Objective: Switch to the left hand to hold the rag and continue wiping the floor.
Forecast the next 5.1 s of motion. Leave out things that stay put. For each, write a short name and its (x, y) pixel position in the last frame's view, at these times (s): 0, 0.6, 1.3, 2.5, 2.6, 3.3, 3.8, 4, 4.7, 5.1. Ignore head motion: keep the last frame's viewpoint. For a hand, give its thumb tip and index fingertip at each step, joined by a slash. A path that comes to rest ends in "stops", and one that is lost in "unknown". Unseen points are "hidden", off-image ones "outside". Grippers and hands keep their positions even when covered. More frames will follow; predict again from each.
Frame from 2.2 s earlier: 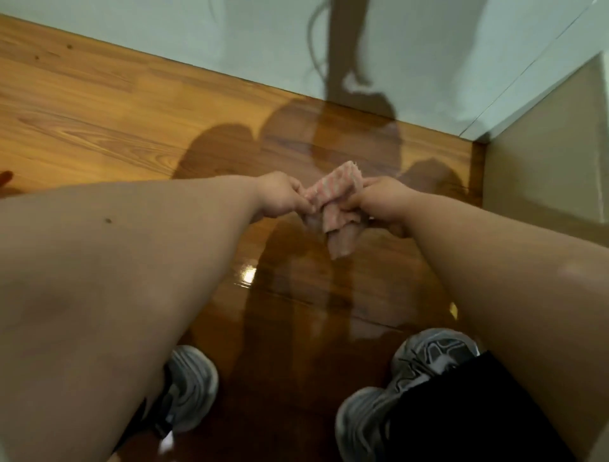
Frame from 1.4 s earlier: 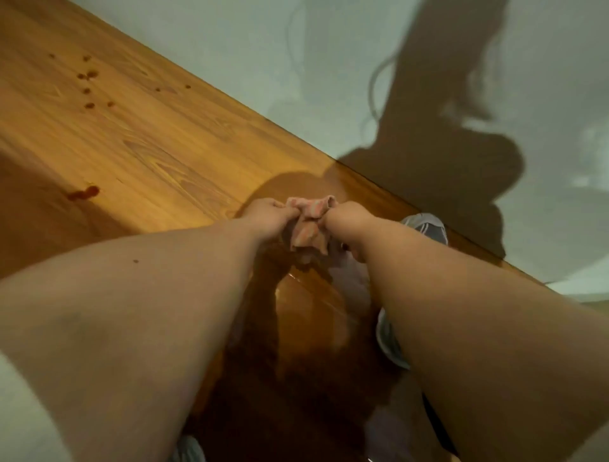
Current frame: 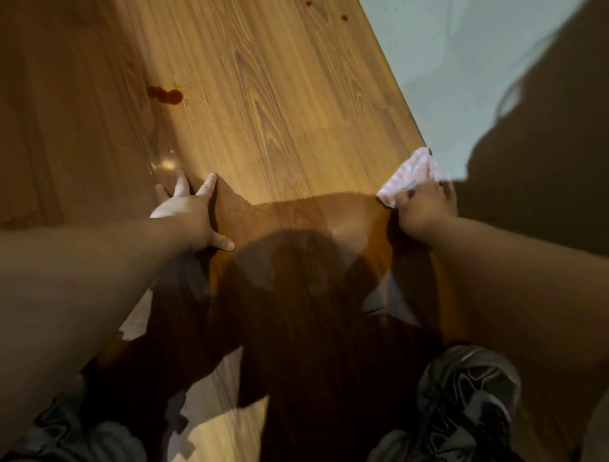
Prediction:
pink and white checked rag: (413, 179) (389, 181) (319, 187) (281, 211) (312, 174) (395, 134) (385, 127) (295, 175) (318, 126) (260, 167)
left hand: (236, 246)/(212, 169) (232, 249)/(213, 171) (235, 246)/(210, 175) (244, 237)/(213, 168) (247, 240)/(216, 170) (243, 246)/(218, 173) (246, 247)/(215, 174) (248, 245)/(216, 173) (249, 242)/(210, 169) (250, 241)/(209, 167)
right hand: (404, 187)/(429, 160) (355, 191)/(367, 161) (307, 224)/(291, 201) (278, 256)/(257, 237) (312, 208)/(298, 181) (375, 154)/(377, 129) (370, 150)/(365, 119) (302, 214)/(280, 194) (321, 153)/(304, 125) (272, 202)/(242, 178)

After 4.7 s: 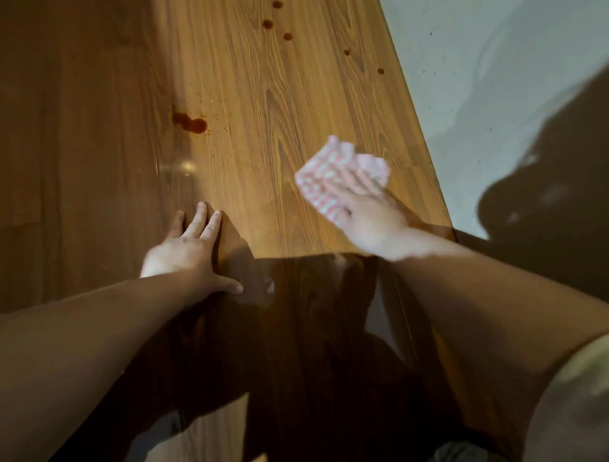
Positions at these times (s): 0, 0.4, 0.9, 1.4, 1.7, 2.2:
pink and white checked rag: (338, 177) (272, 210) (286, 195) (249, 246) (219, 247) (230, 277)
left hand: (246, 288)/(220, 204) (247, 287)/(220, 203) (246, 287)/(218, 202) (242, 295)/(219, 213) (227, 286)/(242, 257) (242, 306)/(256, 275)
right hand: (338, 205)/(324, 173) (278, 247)/(251, 218) (296, 225)/(269, 200) (241, 305)/(231, 289) (359, 261)/(370, 222) (330, 286)/(368, 228)

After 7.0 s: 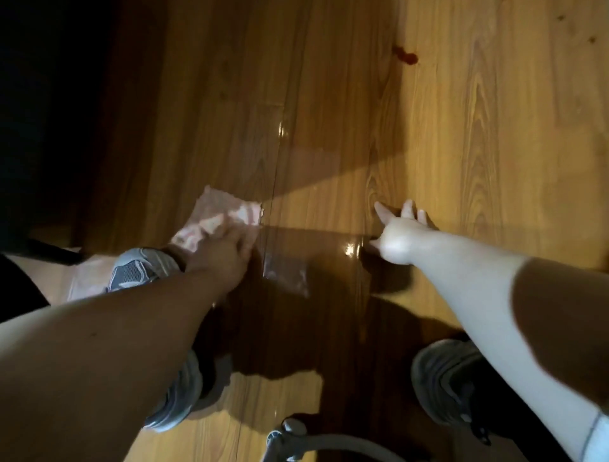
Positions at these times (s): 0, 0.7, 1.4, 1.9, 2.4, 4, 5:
pink and white checked rag: (217, 221) (266, 286) (240, 280) (221, 276) (193, 244) (268, 174) (193, 92)
left hand: (247, 241)/(243, 219) (287, 318)/(287, 286) unknown
right hand: (370, 242)/(378, 200) (358, 235)/(369, 193) (343, 238)/(350, 197) (309, 211)/(307, 172) (295, 180)/(300, 142) (307, 105)/(318, 82) (288, 99)/(294, 72)

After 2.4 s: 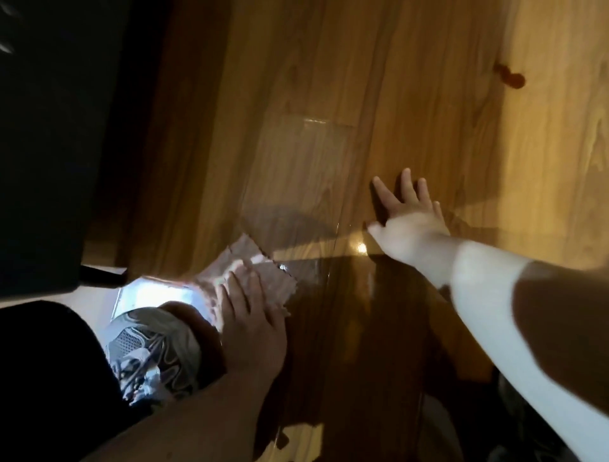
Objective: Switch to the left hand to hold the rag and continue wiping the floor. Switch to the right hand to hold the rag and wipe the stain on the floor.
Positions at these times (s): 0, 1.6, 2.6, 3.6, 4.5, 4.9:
pink and white checked rag: (245, 278) (332, 205) (255, 102) (237, 90) (408, 220) (509, 177)
left hand: (270, 305)/(252, 277) (335, 240)/(344, 213) (275, 118)/(277, 96) (263, 100)/(248, 76) (406, 216)/(401, 208) (501, 166)/(518, 167)
right hand: (365, 218)/(375, 174) (386, 130)/(401, 102) (364, 121)/(375, 88) (417, 153)/(426, 125) (460, 207)/(457, 190) (526, 199)/(504, 212)

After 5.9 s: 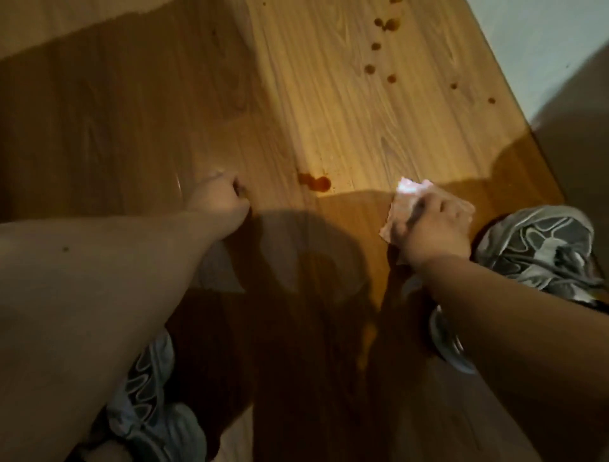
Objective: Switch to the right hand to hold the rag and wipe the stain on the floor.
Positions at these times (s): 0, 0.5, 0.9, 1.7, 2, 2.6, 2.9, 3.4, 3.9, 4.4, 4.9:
pink and white checked rag: (424, 211) (424, 170) (356, 202) (501, 105) (391, 134) (409, 77) (423, 72) (436, 56) (470, 45) (436, 85) (326, 184)
left hand: (240, 198)/(241, 190) (259, 192)/(249, 147) (261, 191)/(253, 154) (275, 158)/(261, 131) (273, 164)/(260, 141) (269, 145)/(249, 117) (269, 144)/(251, 117) (261, 140)/(248, 111) (260, 128)/(244, 101) (255, 132)/(248, 113) (255, 182)/(249, 154)
right hand: (399, 225)/(425, 201) (404, 191)/(409, 167) (352, 231)/(331, 213) (474, 121)/(491, 113) (387, 160)/(366, 152) (401, 97)/(394, 105) (406, 87)/(396, 73) (412, 75)/(399, 72) (437, 71)/(438, 44) (426, 101)/(417, 84) (329, 223)/(303, 210)

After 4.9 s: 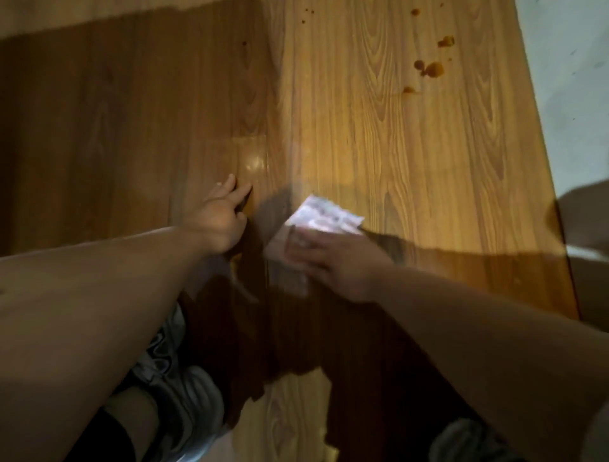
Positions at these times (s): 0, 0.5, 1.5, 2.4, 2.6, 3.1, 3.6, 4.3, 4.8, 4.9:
pink and white checked rag: (314, 229) (301, 245) (251, 194) (349, 178) (341, 164) (323, 130) (353, 164) (333, 251) (224, 230) (234, 255)
left hand: (242, 209)/(245, 177) (257, 257)/(239, 200) (266, 196)/(259, 164) (359, 207)/(365, 172) unknown
right hand: (305, 272)/(283, 250) (291, 283)/(270, 261) (391, 185)/(404, 151) (410, 189)/(411, 159) (406, 181)/(411, 151) (401, 182)/(408, 151) (403, 183)/(408, 152) (373, 226)/(376, 194) (331, 305)/(348, 256) (319, 313)/(340, 260)

